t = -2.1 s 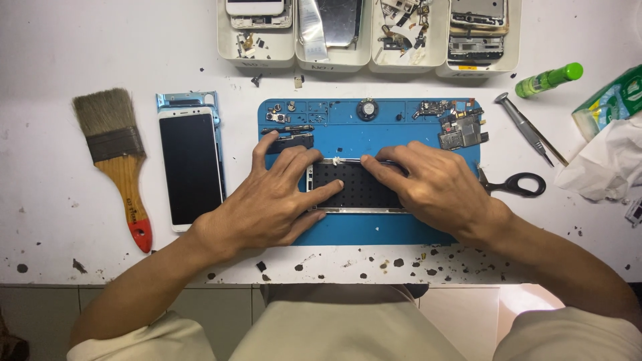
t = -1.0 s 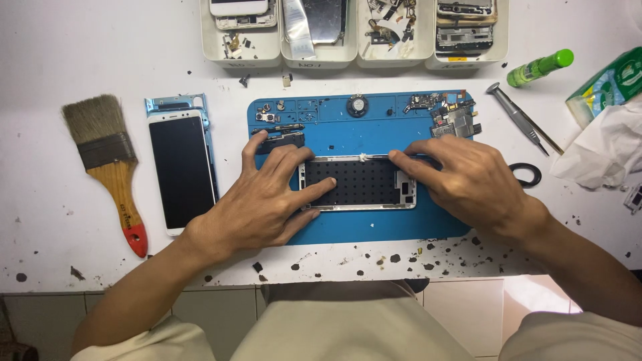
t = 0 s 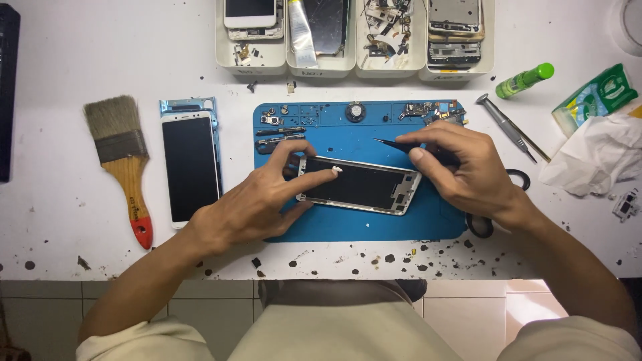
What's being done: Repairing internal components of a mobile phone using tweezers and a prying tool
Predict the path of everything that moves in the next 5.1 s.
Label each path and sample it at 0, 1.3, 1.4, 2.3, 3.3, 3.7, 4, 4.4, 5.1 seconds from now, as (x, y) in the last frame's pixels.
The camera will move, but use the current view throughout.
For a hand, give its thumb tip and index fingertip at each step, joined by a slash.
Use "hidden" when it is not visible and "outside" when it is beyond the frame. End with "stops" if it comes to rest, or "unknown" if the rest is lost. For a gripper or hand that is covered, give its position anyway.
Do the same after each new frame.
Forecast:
black tweezers: (426, 151) (433, 160) (432, 156) (438, 172) (437, 168) (411, 169) (393, 186) stops
small white tissue wad: (336, 169) (364, 171) (364, 171) (364, 171) hidden hidden (339, 165) (342, 173) (340, 175)
left hand: (305, 202)/(333, 173) (328, 148)/(349, 130) (326, 146)/(351, 131) (343, 164)/(348, 158) (318, 153)/(325, 149) (336, 170)/(334, 165) (335, 169)/(337, 160) (340, 176)/(342, 159) (340, 177)/(340, 160)
right hand: (412, 153)/(400, 138) (424, 160)/(411, 151) (427, 153)/(407, 152) (421, 177)/(421, 166) (427, 170)/(414, 148) (399, 173)/(390, 158) (384, 193)/(392, 172) (380, 191)/(392, 168) (377, 190)/(367, 178)

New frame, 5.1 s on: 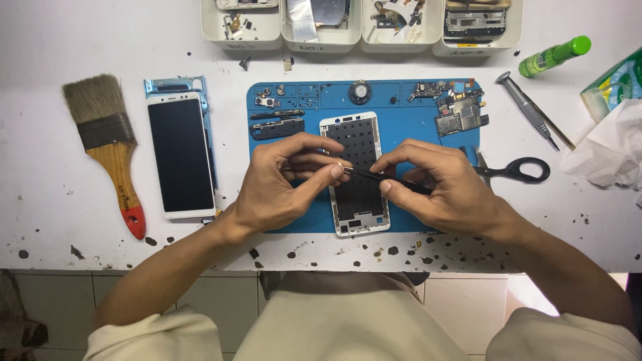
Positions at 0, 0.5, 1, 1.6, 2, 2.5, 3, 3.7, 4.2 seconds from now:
black tweezers: (399, 183) (397, 172) (416, 164) (402, 168) (393, 160) (389, 160) (390, 155) (394, 152) (399, 162)
small white tissue wad: (342, 167) (336, 163) (342, 161) (337, 170) (330, 156) (327, 156) (329, 155) (330, 167) (327, 165)
left hand: (342, 170)/(342, 152) (339, 165)/(338, 150) (341, 172)/(340, 161) (331, 203)/(317, 108) (341, 224)/(327, 132) (341, 224)/(325, 130) (342, 226)/(325, 131) (328, 164)/(324, 162) (328, 167)/(324, 161)
right hand: (383, 184)/(372, 171) (385, 175)/(374, 158) (416, 200)/(408, 141) (382, 179)/(387, 161) (375, 171)/(377, 160) (370, 170)/(375, 159) (371, 164)/(374, 152) (381, 161)/(384, 152) (385, 172)/(387, 158)

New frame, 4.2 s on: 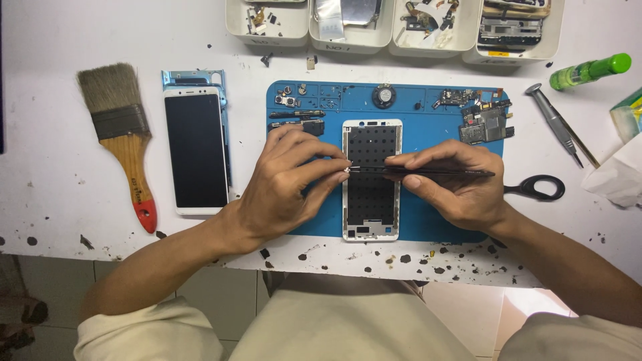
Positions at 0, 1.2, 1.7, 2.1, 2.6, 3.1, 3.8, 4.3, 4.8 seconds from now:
black tweezers: (421, 171) (433, 178) (437, 180) (458, 157) (453, 166) (452, 174) (441, 195) (436, 197) (432, 195)
small white tissue wad: (347, 170) (351, 177) (354, 181) (351, 177) (348, 173) (347, 178) (355, 187) stops
left hand: (348, 173)/(345, 166) (346, 177)/(360, 174) (343, 184)/(357, 176) (337, 168)/(344, 173) (341, 172)/(349, 172) (344, 185)/(347, 166) (353, 194)/(356, 151) (353, 197)/(356, 156) (349, 199)/(355, 157)
right hand: (406, 181)/(409, 167) (415, 181)/(411, 168) (417, 179)/(416, 170) (436, 159)/(438, 147) (423, 172)/(429, 157) (426, 178)/(420, 167) (404, 195)/(401, 190) (402, 196)/(393, 187) (395, 198)/(387, 188)

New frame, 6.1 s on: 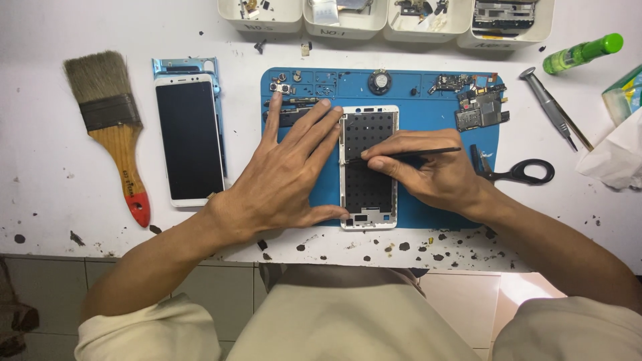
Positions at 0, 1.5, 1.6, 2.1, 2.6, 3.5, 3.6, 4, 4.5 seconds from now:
black tweezers: (404, 154) (525, 140) (528, 191) (448, 243) (431, 239) (441, 134) (439, 132) (418, 140) (403, 146)
small white tissue wad: (343, 162) (423, 170) (429, 213) (393, 252) (387, 203) (378, 122) (377, 120) (358, 141) (346, 146)
left hand: (351, 219)/(340, 124) (318, 168)/(318, 154) (330, 214)/(326, 200) (386, 267)/(392, 261) (368, 248)/(368, 245) (359, 231)/(353, 206) (352, 225)/(351, 206) stops
right hand: (369, 163)/(367, 157) (490, 137)/(486, 150) (494, 191)/(492, 199) (434, 246)/(426, 243) (426, 272)/(454, 243) (429, 132)/(420, 125) (426, 133)/(419, 121) (408, 145)/(404, 132) (402, 149)/(392, 142)

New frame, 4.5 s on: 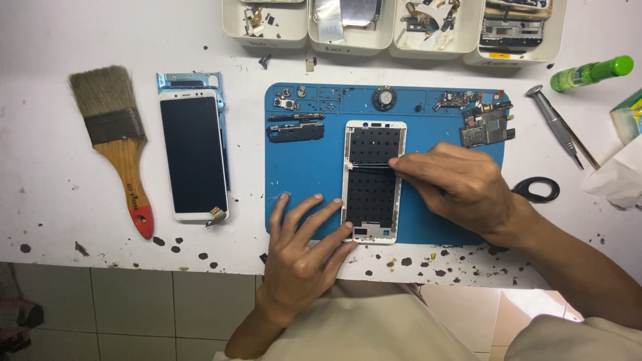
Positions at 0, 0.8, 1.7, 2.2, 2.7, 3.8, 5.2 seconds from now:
black tweezers: (405, 166) (396, 185) (393, 206) (394, 198) (394, 194) (399, 172) (400, 185)
small white tissue wad: (348, 164) (345, 182) (343, 206) (345, 202) (344, 197) (347, 168) (350, 184)
right hand: (404, 169)/(394, 163) (403, 191)/(387, 184) (398, 206)/(382, 202) (401, 203)/(384, 197) (400, 194)/(384, 193) (398, 174)/(386, 170) (399, 189)/(389, 184)

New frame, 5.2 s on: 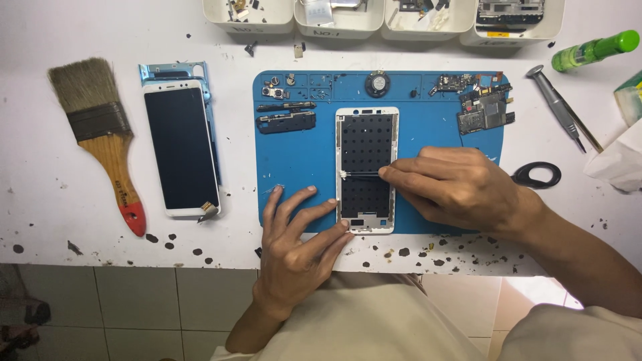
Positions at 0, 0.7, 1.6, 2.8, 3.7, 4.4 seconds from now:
black tweezers: (395, 174) (391, 187) (392, 195) (393, 184) (390, 181) (393, 152)
small white tissue wad: (343, 174) (340, 188) (340, 198) (342, 184) (340, 188) (339, 149)
right hand: (394, 179)/(383, 173) (389, 195)/(381, 182) (389, 202)/(380, 191) (391, 193)/(382, 184) (394, 183)/(379, 180) (393, 153)/(382, 149)

